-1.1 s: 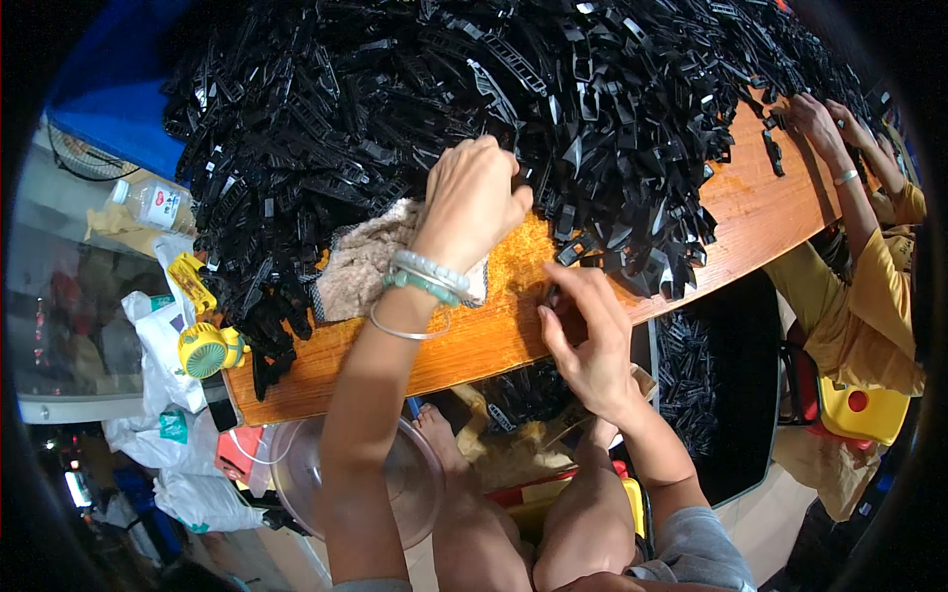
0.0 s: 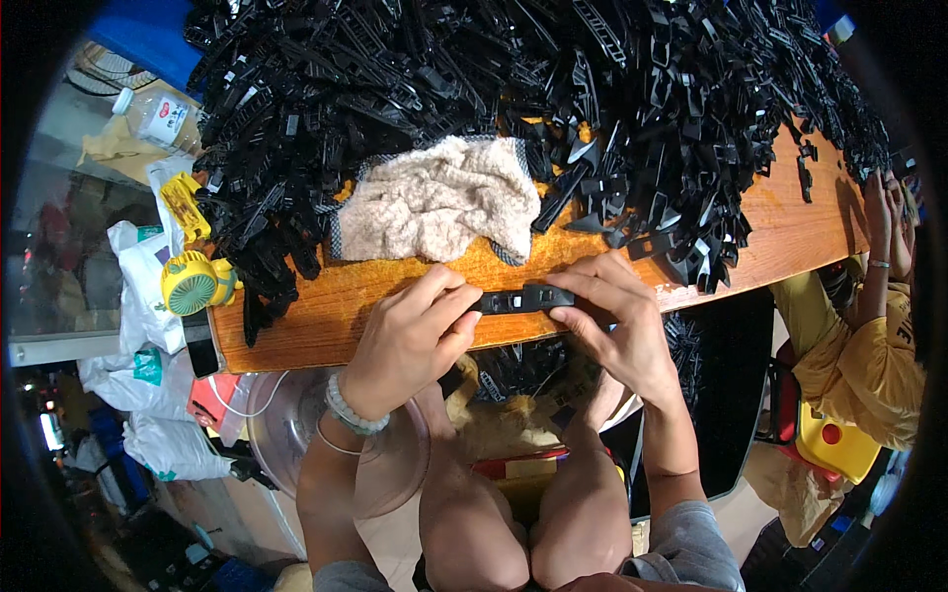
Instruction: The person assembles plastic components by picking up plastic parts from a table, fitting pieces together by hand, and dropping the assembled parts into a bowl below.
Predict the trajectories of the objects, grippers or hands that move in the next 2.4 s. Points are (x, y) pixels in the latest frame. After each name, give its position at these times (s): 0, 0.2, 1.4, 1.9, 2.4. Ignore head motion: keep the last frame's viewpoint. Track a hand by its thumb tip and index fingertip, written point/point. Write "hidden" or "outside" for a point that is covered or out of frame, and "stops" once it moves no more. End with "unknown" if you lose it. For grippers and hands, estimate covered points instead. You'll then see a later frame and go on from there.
long black plastic clip base: hidden hidden hidden (433, 281) (524, 301)
short black plastic clip cover: hidden hidden hidden (586, 259) (596, 279)
left hand: (471, 317)/(474, 297) (479, 318)/(485, 297) (553, 217)/(548, 206) (436, 317)/(432, 304) (503, 314)/(497, 287)
right hand: (555, 321)/(553, 283) (544, 323)/(546, 288) (597, 249)/(592, 213) (594, 278)/(592, 244) (599, 292)/(608, 262)

